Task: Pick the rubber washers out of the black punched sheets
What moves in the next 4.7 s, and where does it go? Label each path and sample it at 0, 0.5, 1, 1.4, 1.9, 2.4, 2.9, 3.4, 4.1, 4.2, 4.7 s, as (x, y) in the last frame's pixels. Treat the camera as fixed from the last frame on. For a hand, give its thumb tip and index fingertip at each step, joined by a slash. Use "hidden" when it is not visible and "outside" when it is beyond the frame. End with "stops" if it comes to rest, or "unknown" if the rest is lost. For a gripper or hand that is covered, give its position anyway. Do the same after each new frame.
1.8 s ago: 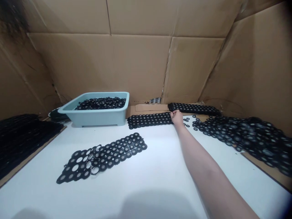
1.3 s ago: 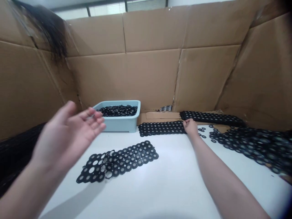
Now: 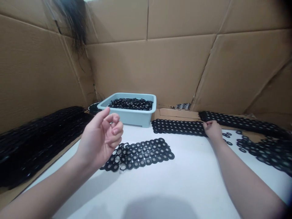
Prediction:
black punched rubber sheet: (134, 155) (134, 155) (134, 155) (134, 155) (133, 155) (130, 151) stops
clear pink pen-shaped pick tool: hidden hidden hidden hidden (165, 126) (146, 147) (145, 147) (140, 151) (145, 147) (143, 150) (146, 149)
left hand: (112, 111)/(115, 121) (115, 117)/(116, 121) (115, 115)/(114, 121) (126, 142)/(124, 140) (127, 156)/(125, 152) (125, 141)/(126, 138) (128, 141)/(126, 144) (127, 142)/(127, 145) (127, 149)/(126, 142) (127, 149)/(126, 142) (127, 145)/(124, 147)
right hand: (205, 124)/(207, 124) (205, 124)/(206, 124) (204, 124)/(206, 124) (207, 122)/(208, 122) (162, 125)/(160, 124) (137, 145)/(132, 143) (138, 145)/(133, 145) (134, 146)/(133, 143) (138, 147)/(136, 146) (136, 148)/(134, 148) (138, 149)/(138, 147)

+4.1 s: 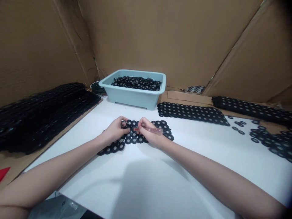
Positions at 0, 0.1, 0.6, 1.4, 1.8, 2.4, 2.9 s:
clear pink pen-shaped pick tool: (149, 130) (146, 132) (150, 131) (151, 131) (151, 132) (148, 134) (150, 137)
left hand: (130, 130)/(129, 123) (130, 130)/(129, 123) (130, 126)/(127, 127) (127, 127)/(128, 128) (129, 135)/(130, 125) (122, 133)/(128, 129) (126, 134)/(131, 130)
right hand: (141, 129)/(139, 128) (140, 130)/(138, 129) (142, 131)/(141, 129) (142, 131)/(142, 129) (142, 132)/(141, 130) (139, 134)/(138, 132) (137, 134)/(140, 135)

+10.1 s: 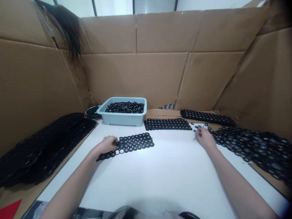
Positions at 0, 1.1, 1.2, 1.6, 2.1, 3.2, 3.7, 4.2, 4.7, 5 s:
black punched rubber sheet: (127, 144) (129, 145) (129, 145) (129, 145) (128, 145) (129, 145) (128, 146) (126, 149) stops
clear pink pen-shaped pick tool: (198, 134) (196, 136) (196, 136) (196, 137) (196, 137) (197, 133) (137, 136) (135, 140) (133, 142) (137, 140)
left hand: (116, 147)/(118, 144) (122, 140)/(123, 139) (122, 140)/(123, 139) (121, 138)/(122, 139) (121, 138)/(122, 139) (121, 138)/(121, 139) (121, 139)/(121, 140) (121, 138)/(121, 141) stops
right hand: (197, 133)/(198, 131) (196, 134)/(196, 132) (196, 134)/(196, 133) (195, 135)/(195, 133) (196, 135)/(196, 133) (193, 132)/(194, 131) (131, 134)/(129, 132) (129, 138)/(127, 139) (127, 139)/(125, 139) (129, 141)/(128, 142)

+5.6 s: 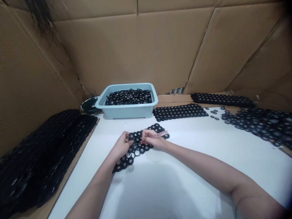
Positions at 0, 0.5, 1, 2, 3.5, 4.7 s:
right hand: (145, 139)/(145, 140) (143, 134)/(141, 134) (146, 136)/(142, 136) (144, 134)/(147, 139) (143, 139)/(145, 142) (145, 138)/(147, 143)

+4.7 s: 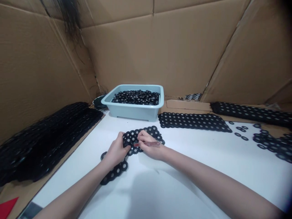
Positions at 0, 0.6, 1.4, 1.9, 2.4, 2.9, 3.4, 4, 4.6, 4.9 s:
clear pink pen-shaped pick tool: (147, 144) (150, 140) (146, 152) (151, 139) (150, 141) (146, 153) (150, 138) (150, 140) (148, 139) (153, 134)
left hand: (130, 145)/(128, 138) (127, 142)/(126, 135) (129, 148)/(130, 139) (127, 147)/(131, 135) (132, 147)/(132, 141) (130, 148)/(133, 139) (128, 148)/(131, 140) (129, 143)/(129, 140) (130, 142)/(130, 138) (129, 136)/(129, 137)
right hand: (140, 142)/(141, 147) (142, 140)/(145, 146) (138, 147)/(139, 152) (145, 140)/(145, 144) (143, 141)/(145, 148) (137, 148)/(138, 151) (143, 137)/(143, 142) (143, 137)/(143, 145) (141, 135)/(143, 139) (144, 130)/(145, 135)

